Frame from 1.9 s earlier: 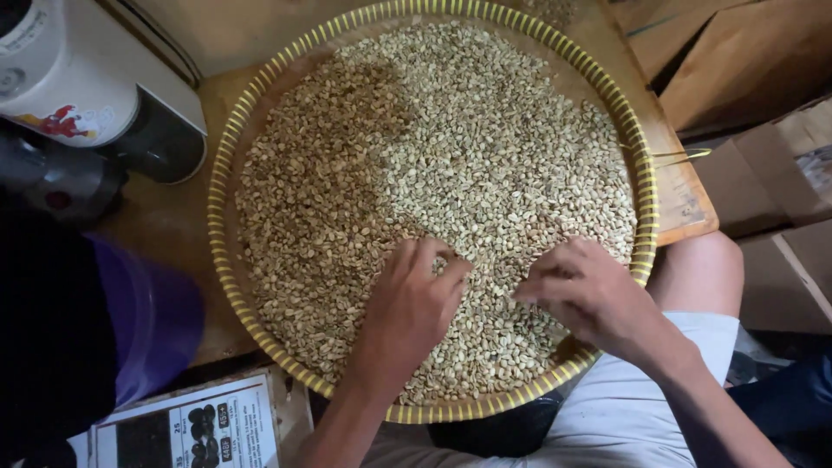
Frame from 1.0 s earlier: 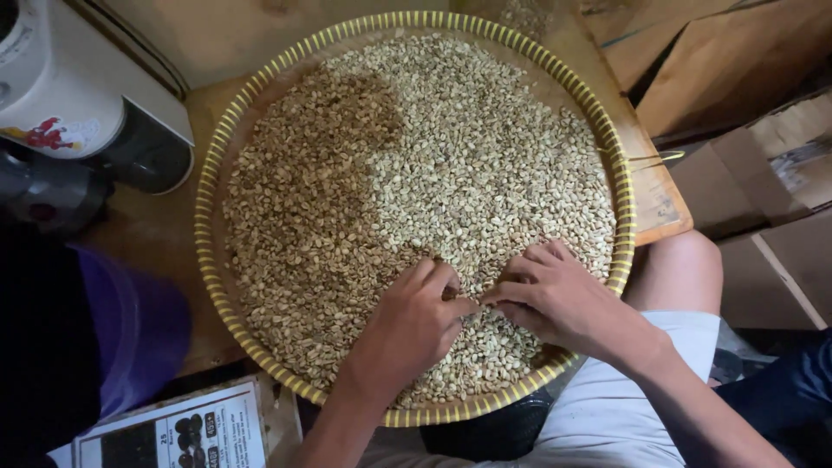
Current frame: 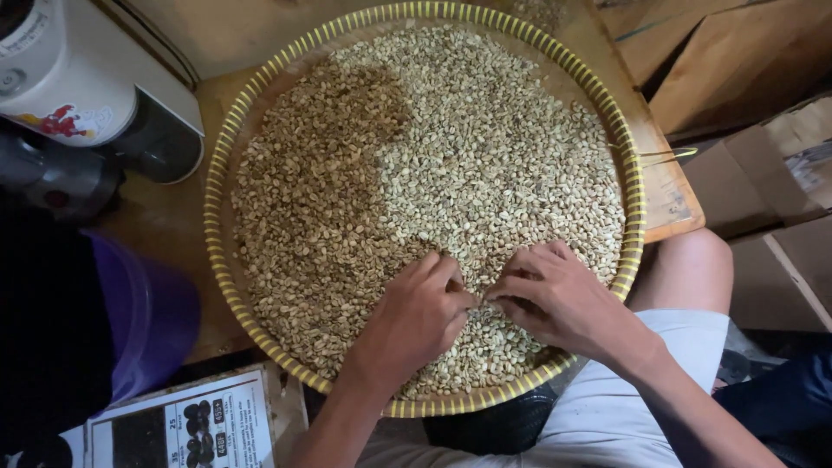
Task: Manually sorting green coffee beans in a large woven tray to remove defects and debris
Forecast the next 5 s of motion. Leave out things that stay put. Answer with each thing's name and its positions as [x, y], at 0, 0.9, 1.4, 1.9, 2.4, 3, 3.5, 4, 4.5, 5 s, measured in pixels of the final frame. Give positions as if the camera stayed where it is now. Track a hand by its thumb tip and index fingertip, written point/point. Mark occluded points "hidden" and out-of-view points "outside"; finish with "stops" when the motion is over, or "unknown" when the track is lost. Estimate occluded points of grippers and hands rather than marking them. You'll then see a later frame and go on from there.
left hand: [456, 307]/[463, 308] [423, 273]/[436, 258] [416, 272]/[431, 249] [428, 275]/[444, 254] [430, 280]/[445, 258] [428, 276]/[449, 266] [422, 282]/[434, 233] [428, 279]/[447, 265] [426, 277]/[442, 251] [428, 283]/[438, 241]
right hand: [503, 310]/[502, 303] [496, 321]/[500, 307] [513, 313]/[469, 291] [536, 284]/[502, 280] [542, 265]/[520, 258] [552, 255]/[529, 223] [498, 328]/[476, 306] [519, 266]/[512, 252] [490, 250]/[472, 234] [489, 259]/[478, 243]

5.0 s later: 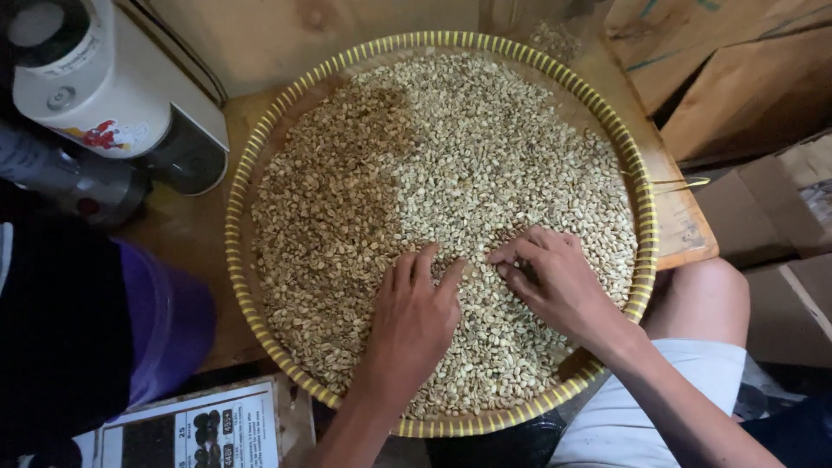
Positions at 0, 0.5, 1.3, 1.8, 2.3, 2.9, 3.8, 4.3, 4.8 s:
left hand: [444, 301]/[455, 260] [445, 295]/[461, 265] [454, 297]/[469, 296] [446, 292]/[459, 283] [451, 294]/[459, 283] [445, 296]/[459, 288] [448, 294]/[459, 290] [449, 298]/[456, 289] [441, 300]/[463, 291]
right hand: [505, 279]/[494, 263] [499, 280]/[492, 273] [506, 279]/[501, 270] [502, 284]/[494, 270] [502, 289]/[489, 277] [501, 305]/[480, 282] [502, 297]/[487, 277] [501, 298]/[479, 276] [522, 280]/[492, 260]

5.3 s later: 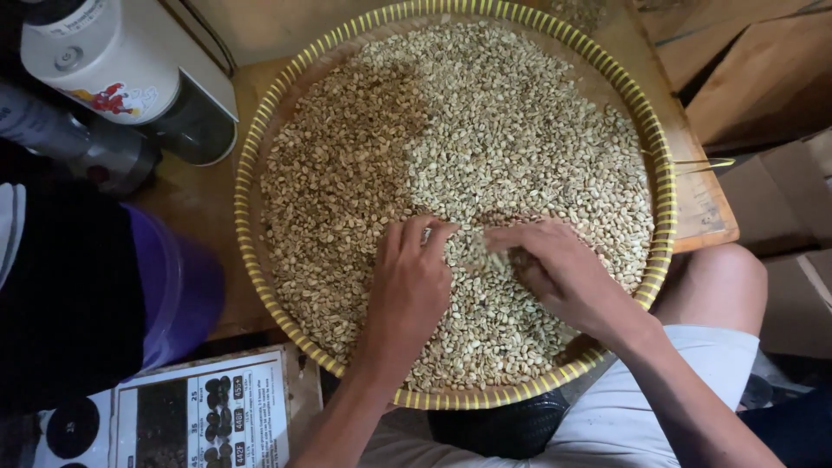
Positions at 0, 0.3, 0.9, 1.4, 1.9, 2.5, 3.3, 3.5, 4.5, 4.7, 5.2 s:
left hand: [435, 258]/[454, 234] [440, 261]/[457, 233] [447, 264]/[474, 247] [446, 265]/[472, 251] [470, 282]/[473, 279] [472, 287]/[480, 285] [463, 284]/[468, 278] [471, 289]/[473, 288] [473, 286]/[468, 276] [474, 281]/[469, 273] [477, 261]/[481, 258]
right hand: [537, 267]/[496, 236] [545, 244]/[520, 214] [527, 261]/[499, 227] [512, 267]/[491, 238] [521, 253]/[504, 240] [520, 247]/[515, 233] [519, 265]/[514, 264] [513, 260]/[512, 253] [531, 240]/[515, 221] [535, 236]/[516, 220] [519, 264]/[485, 262]

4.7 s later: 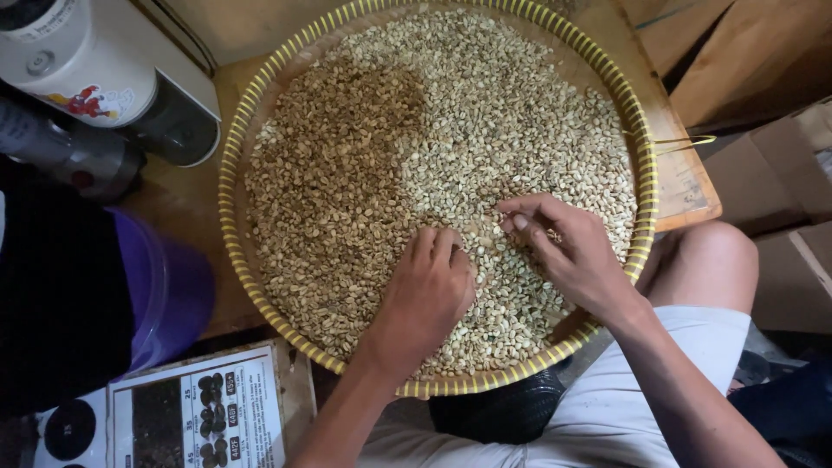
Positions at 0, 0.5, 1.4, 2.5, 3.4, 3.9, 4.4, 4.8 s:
left hand: [463, 274]/[458, 267] [464, 254]/[468, 251] [413, 247]/[421, 216] [442, 256]/[457, 253] [433, 262]/[461, 237] [433, 266]/[459, 256] [465, 278]/[460, 242] [448, 278]/[458, 267]
right hand: [521, 227]/[502, 211] [506, 255]/[473, 254] [587, 207]/[555, 206] [552, 213]/[529, 172] [539, 271]/[507, 237] [523, 242]/[511, 222] [530, 269]/[520, 238] [537, 267]/[525, 244]

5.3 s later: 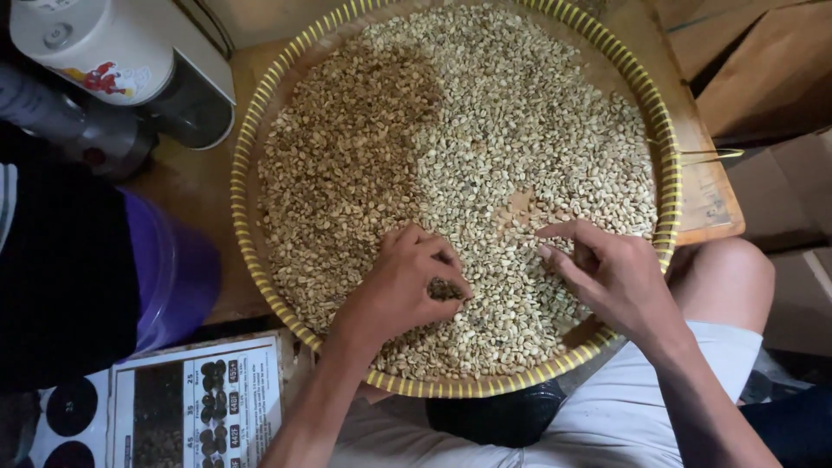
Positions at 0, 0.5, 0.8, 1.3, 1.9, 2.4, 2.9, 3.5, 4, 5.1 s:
left hand: [459, 303]/[460, 294] [461, 262]/[455, 259] [473, 272]/[466, 274] [466, 255]/[472, 222] [465, 264]/[478, 242] [477, 272]/[479, 242] [475, 277]/[480, 243] [473, 271]/[475, 238] [492, 247]/[476, 188] [538, 287]/[518, 226]
right hand: [550, 262]/[541, 241] [538, 260]/[527, 244] [482, 289]/[515, 279] [567, 220]/[562, 226] [626, 200]/[608, 197] [524, 230]/[512, 224] [522, 234]/[517, 226] [521, 247]/[525, 237] [637, 193]/[632, 189] [571, 251]/[555, 221]

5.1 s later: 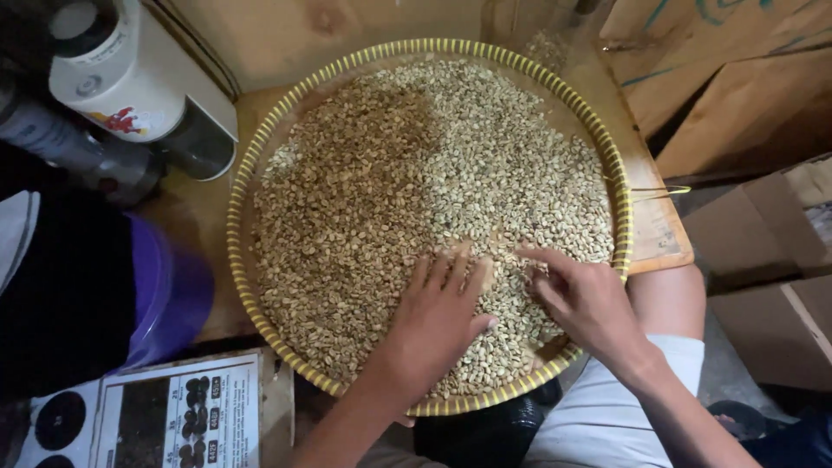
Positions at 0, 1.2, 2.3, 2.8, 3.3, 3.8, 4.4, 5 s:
left hand: [499, 316]/[483, 260] [423, 281]/[443, 272] [448, 296]/[457, 285] [443, 288]/[454, 279] [425, 269]/[431, 266] [435, 280]/[448, 270] [447, 294]/[463, 291] [439, 284]/[450, 274]
right hand: [529, 283]/[516, 256] [559, 292]/[549, 257] [508, 315]/[492, 293] [506, 319]/[487, 287] [507, 304]/[502, 271] [521, 303]/[502, 277] [536, 296]/[515, 288] [531, 298]/[515, 283]

